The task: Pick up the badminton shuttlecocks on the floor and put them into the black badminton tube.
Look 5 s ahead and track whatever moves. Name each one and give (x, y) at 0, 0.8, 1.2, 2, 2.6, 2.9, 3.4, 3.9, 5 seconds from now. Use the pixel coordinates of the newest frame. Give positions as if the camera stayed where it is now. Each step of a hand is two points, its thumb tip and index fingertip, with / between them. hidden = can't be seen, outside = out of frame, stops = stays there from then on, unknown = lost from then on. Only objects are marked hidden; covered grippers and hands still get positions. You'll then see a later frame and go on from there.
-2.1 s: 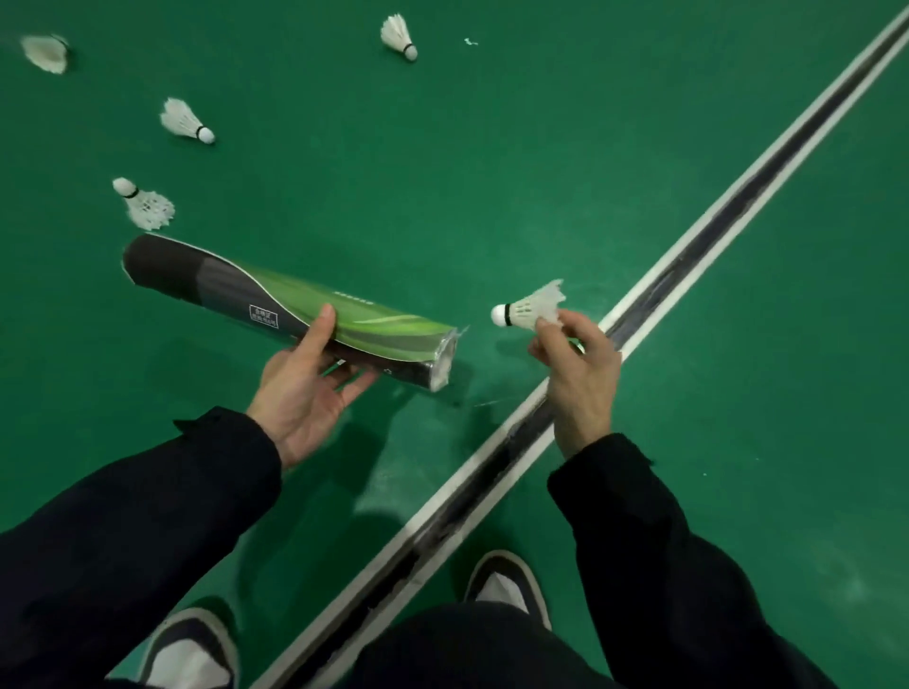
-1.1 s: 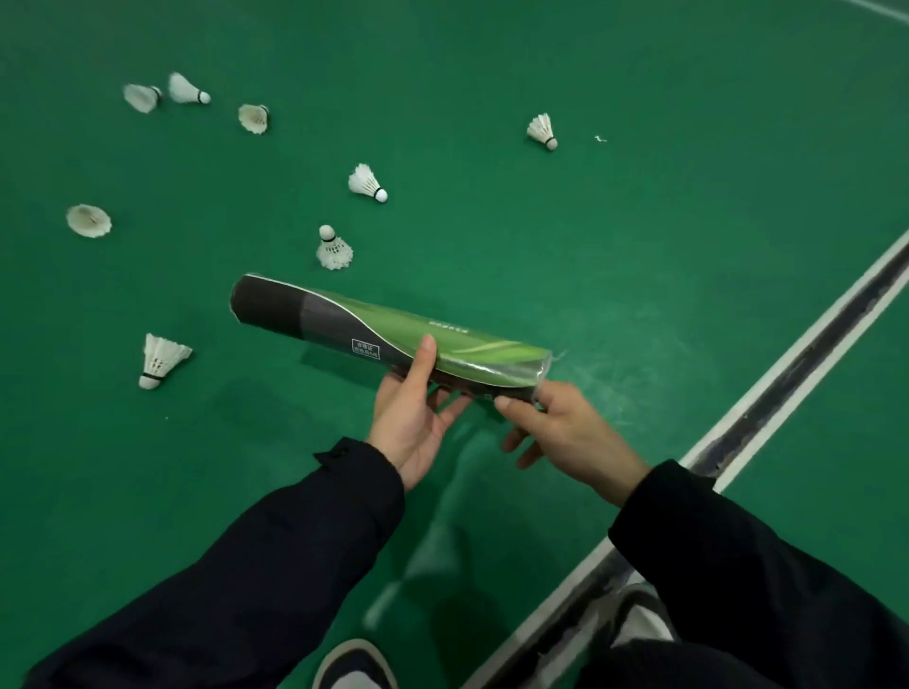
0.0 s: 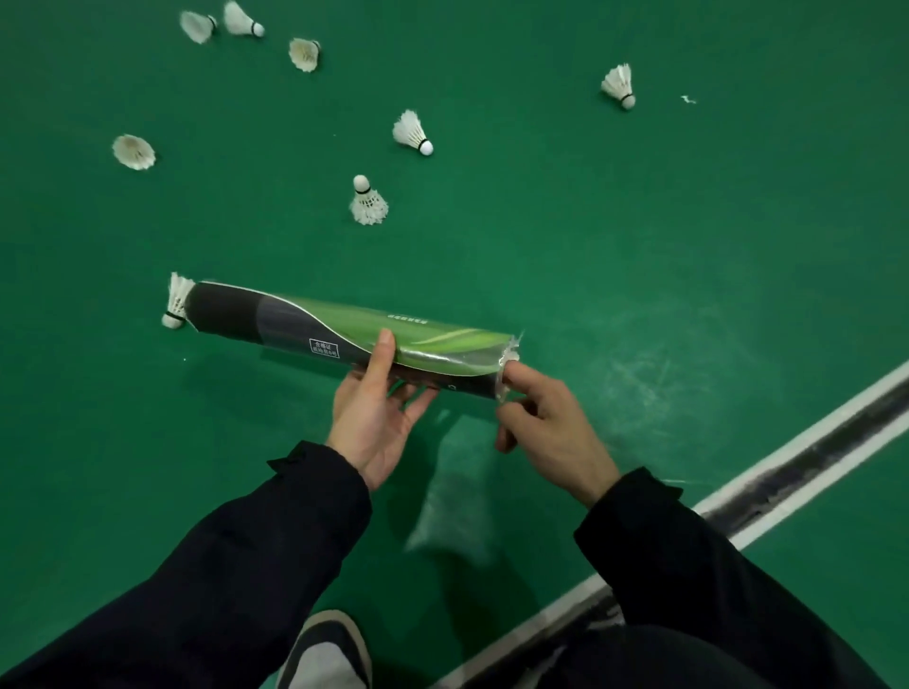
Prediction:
black and green shuttlecock tube: (351, 338) (75, 337) outside outside outside (36, 370) (148, 230) (206, 229) (193, 180)
white shuttlecock: (178, 300) (178, 300) (178, 300) (160, 295) hidden hidden hidden hidden hidden
white shuttlecock: (368, 202) (368, 202) (368, 202) (368, 202) (368, 202) (368, 202) (368, 202) (364, 204) (284, 141)
left hand: (387, 336)/(406, 350) (115, 328)/(174, 335) outside/(57, 388) (7, 397)/(72, 400) (23, 376)/(81, 385) (79, 343)/(122, 351) (195, 214)/(222, 230) (241, 221)/(260, 239) (197, 159)/(245, 181)
right hand: (502, 408)/(469, 373) (229, 371)/(212, 363) (171, 316)/(162, 331) (182, 316)/(175, 309) (147, 351)/(119, 362) (158, 340)/(152, 326) (305, 199)/(292, 209) (356, 204)/(360, 183) (275, 153)/(277, 153)

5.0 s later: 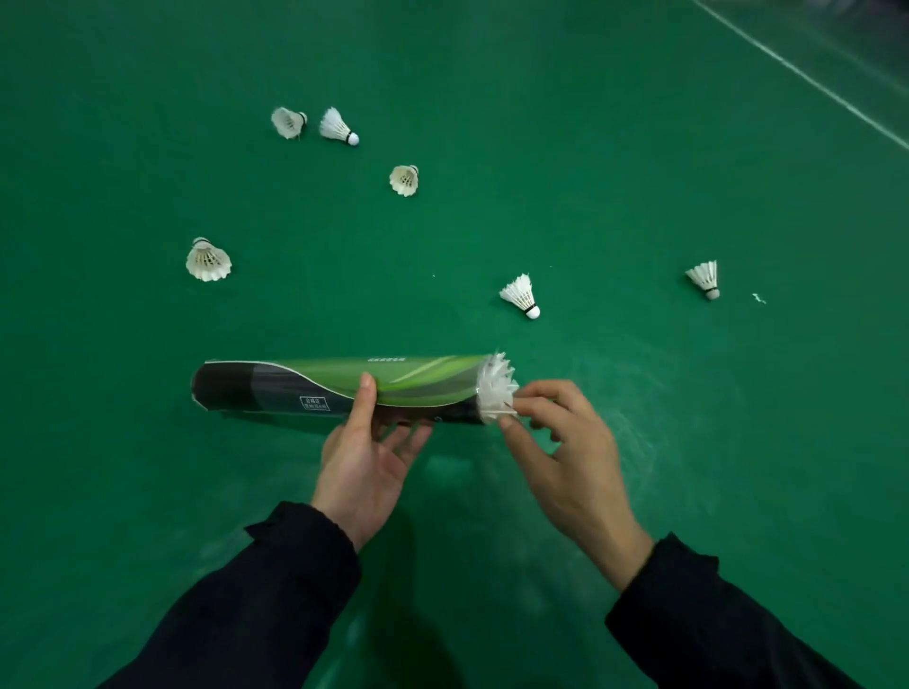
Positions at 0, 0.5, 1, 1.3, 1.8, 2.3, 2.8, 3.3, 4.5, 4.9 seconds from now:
black and green shuttlecock tube: (351, 389) (383, 350) (532, 276) (596, 229) (668, 252) (641, 222) (649, 247) (612, 210) (379, 278) (392, 284)
white shuttlecock: (704, 278) (704, 278) (704, 278) (704, 278) (704, 278) (708, 270) (746, 267) hidden hidden hidden
white shuttlecock: (521, 296) (521, 296) (521, 296) (521, 296) (521, 296) (521, 296) (521, 296) hidden (512, 296) (529, 240)
left hand: (372, 377)/(401, 386) (411, 334)/(413, 355) (563, 279)/(559, 295) (631, 234)/(619, 252) (698, 254)/(685, 270) (680, 233)/(655, 253) (674, 243)/(658, 264) (633, 219)/(626, 238) (409, 267)/(417, 287) (409, 271)/(426, 285)
right hand: (501, 417)/(497, 410) (487, 397)/(474, 370) (610, 338)/(605, 326) (728, 270)/(704, 270) (761, 277)/(753, 276) (706, 280)/(703, 260) (742, 278)/(751, 269) (661, 274)/(657, 268) (516, 291)/(509, 271) (549, 238)/(551, 233)

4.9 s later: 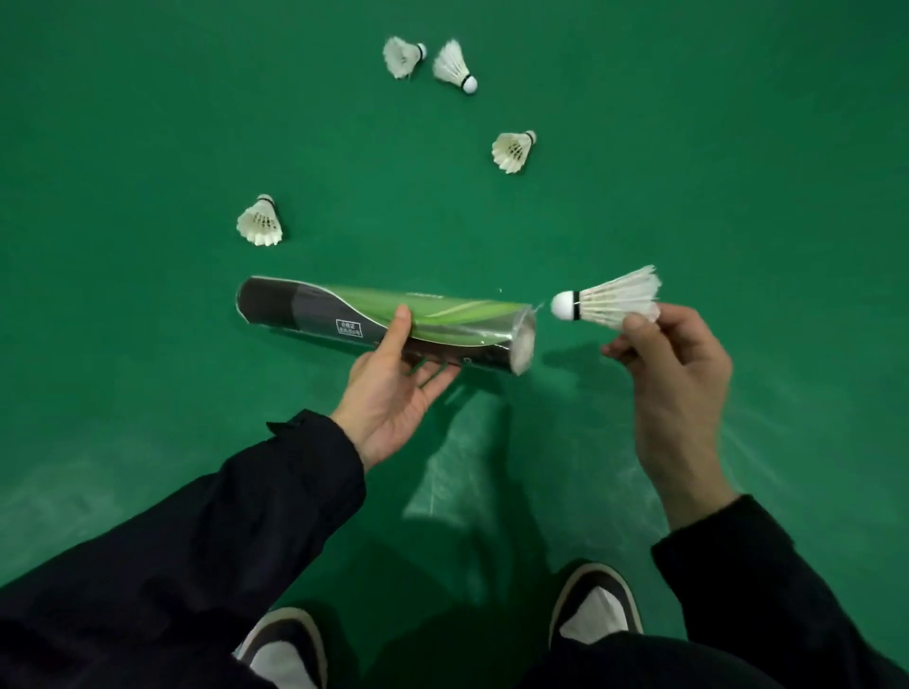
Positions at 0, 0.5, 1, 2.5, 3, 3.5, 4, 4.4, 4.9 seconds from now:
black and green shuttlecock tube: (386, 324) (271, 311) (35, 332) (245, 165) (227, 75) (276, 82) (364, 23) (409, 43) (397, 48)
white shuttlecock: (260, 222) (260, 222) (260, 222) (378, 167) hidden hidden hidden hidden hidden
left hand: (410, 313)/(437, 330) (301, 302)/(343, 315) (66, 304)/(145, 307) (269, 151)/(308, 176) (259, 71)/(302, 100) (303, 76)/(337, 108) (397, 33)/(414, 70) (446, 39)/(458, 75) (440, 51)/(449, 85)
right hand: (625, 318)/(629, 314) (399, 383)/(375, 359) (181, 344)/(161, 319) (362, 177)/(372, 176) (309, 116)/(294, 102) (372, 113)/(363, 103) (460, 83)/(452, 63) (529, 75)/(526, 63) (517, 152)/(515, 137)

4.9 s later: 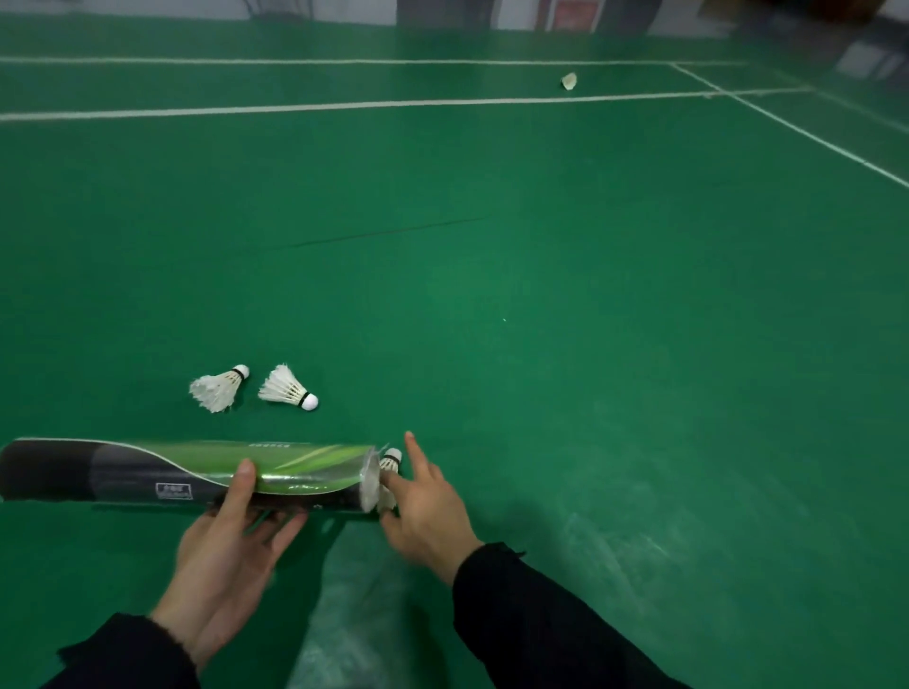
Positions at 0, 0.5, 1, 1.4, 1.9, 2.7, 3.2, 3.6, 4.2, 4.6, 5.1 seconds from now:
black and green shuttlecock tube: (189, 475) (171, 490) (170, 498) (131, 485) outside (48, 478) (40, 481) (36, 480) outside outside (11, 501)
white shuttlecock: (389, 466) (378, 459) (351, 470) hidden hidden hidden hidden hidden hidden hidden hidden
white shuttlecock: (287, 388) (287, 388) (287, 388) (287, 388) (287, 388) (289, 391) (207, 412) hidden hidden hidden hidden
white shuttlecock: (219, 389) (219, 389) (219, 389) (219, 389) (219, 389) (219, 389) (219, 389) (219, 389) (219, 389) (218, 389) (191, 428)
left hand: (253, 467)/(279, 468) (225, 477)/(255, 482) (218, 475)/(248, 485) (188, 469)/(227, 469) (71, 458)/(125, 453) (82, 454)/(126, 460) (73, 454)/(128, 458) (69, 452)/(123, 452) (36, 472)/(84, 487) (8, 468)/(58, 505) (36, 474)/(95, 477)
right hand: (388, 508)/(381, 475) (375, 470)/(371, 459) (346, 468)/(352, 462) (264, 507)/(252, 505) (160, 493)/(152, 495) (292, 389)/(285, 382) (205, 473)/(154, 452) (166, 456)/(151, 438) (196, 393)/(176, 404) (213, 395)/(218, 385) (177, 444)/(167, 433)

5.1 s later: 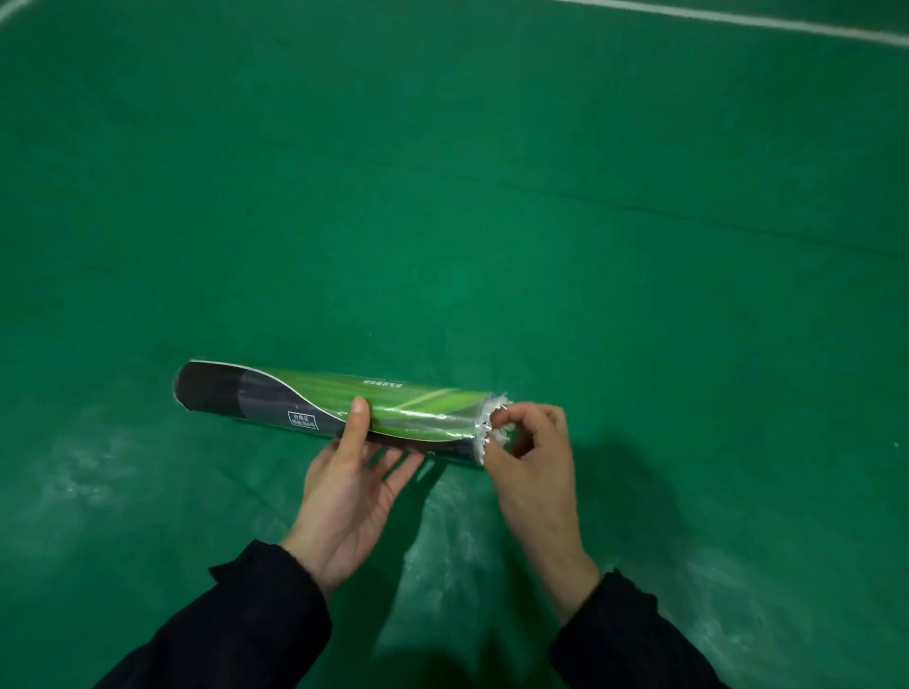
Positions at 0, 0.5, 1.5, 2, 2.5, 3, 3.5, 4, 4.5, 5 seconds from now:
black and green shuttlecock tube: (335, 412) (322, 404) (522, 286) hidden hidden hidden hidden hidden hidden hidden
left hand: (363, 404)/(391, 413) (358, 399)/(386, 406) (596, 334)/(585, 358) unknown
right hand: (479, 440)/(483, 432) (439, 453)/(429, 465) (733, 461)/(719, 455) unknown

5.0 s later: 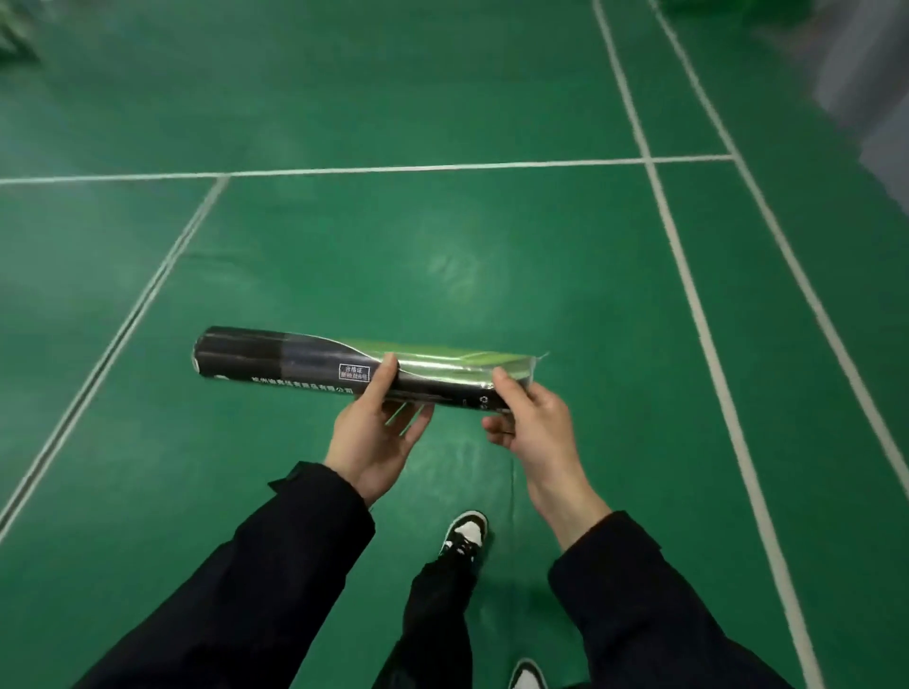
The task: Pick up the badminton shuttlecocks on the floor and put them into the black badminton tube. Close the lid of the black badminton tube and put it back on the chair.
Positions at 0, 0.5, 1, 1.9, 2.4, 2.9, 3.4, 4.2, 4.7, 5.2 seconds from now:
black and green shuttlecock tube: (364, 368) outside outside outside outside outside outside hidden hidden hidden
left hand: (398, 363)/(408, 374) outside/(103, 684) outside outside outside outside outside unknown
right hand: (495, 373)/(484, 376) (220, 636)/(213, 630) outside unknown

